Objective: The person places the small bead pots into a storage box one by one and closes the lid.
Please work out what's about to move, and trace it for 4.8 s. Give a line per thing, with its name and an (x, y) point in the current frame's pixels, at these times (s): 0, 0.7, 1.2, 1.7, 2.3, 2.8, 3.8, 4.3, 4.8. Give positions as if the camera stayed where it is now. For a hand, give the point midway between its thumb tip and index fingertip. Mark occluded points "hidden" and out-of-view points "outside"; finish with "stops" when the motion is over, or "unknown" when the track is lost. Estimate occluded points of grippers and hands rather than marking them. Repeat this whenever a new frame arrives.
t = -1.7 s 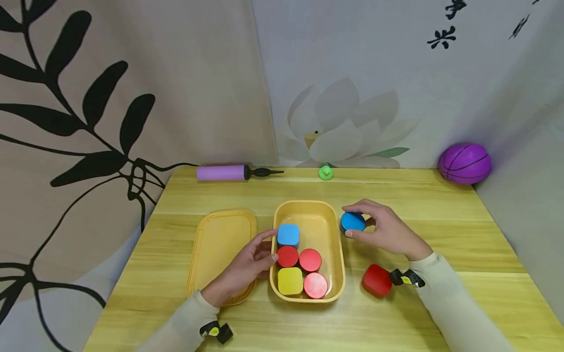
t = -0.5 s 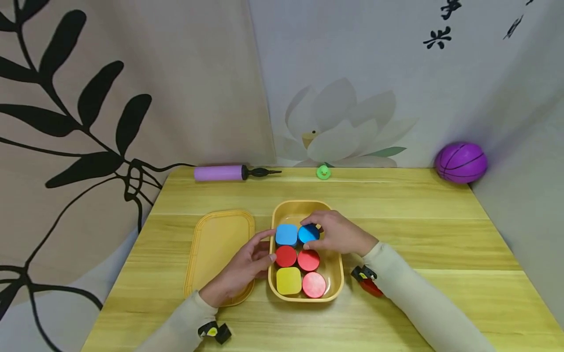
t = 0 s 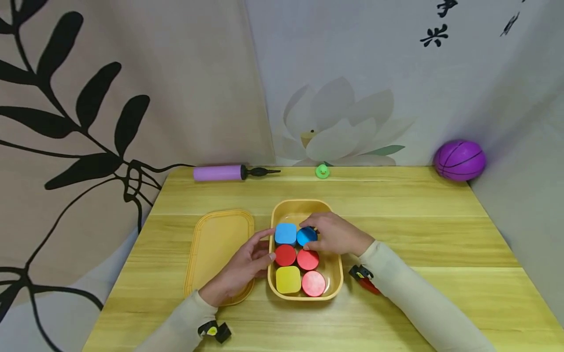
square red bead pot: (369, 285) (369, 285) (369, 285) (369, 285) (374, 276) (375, 276) (352, 236) (328, 219) (304, 213)
right hand: (296, 237) (304, 226) (328, 225) (354, 241) (366, 270) (366, 276) (344, 236) (320, 220) (297, 213)

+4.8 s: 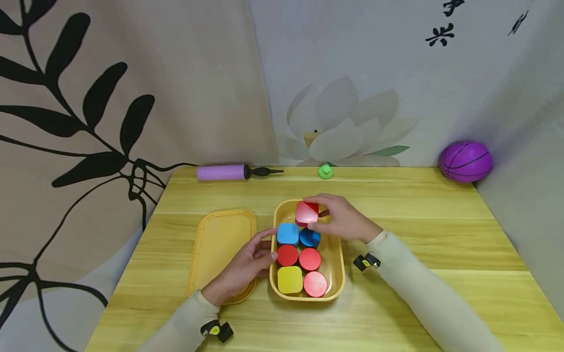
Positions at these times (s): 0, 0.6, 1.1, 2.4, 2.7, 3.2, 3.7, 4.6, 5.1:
square red bead pot: (307, 213) (299, 212) (296, 213) stops
left hand: (272, 241) (272, 242) (272, 242) (271, 241) (264, 239) (233, 246) (196, 252) (183, 259) (176, 253)
right hand: (300, 213) (292, 212) (291, 214) (295, 215) (288, 224) (244, 248) (227, 256) (235, 255) (240, 245)

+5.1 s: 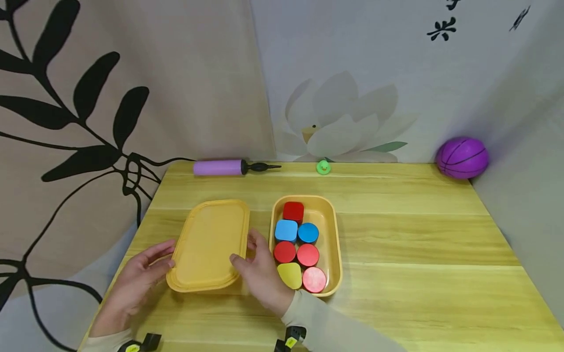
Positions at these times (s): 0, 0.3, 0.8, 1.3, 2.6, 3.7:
yellow storage box lid: (211, 245) (208, 238) (222, 235) (258, 239) (300, 207) (302, 238)
left hand: (172, 249) (166, 246) (178, 241) (213, 241) (256, 198) (267, 206)
right hand: (237, 241) (241, 238) (255, 237) (290, 209) (344, 216) (329, 264)

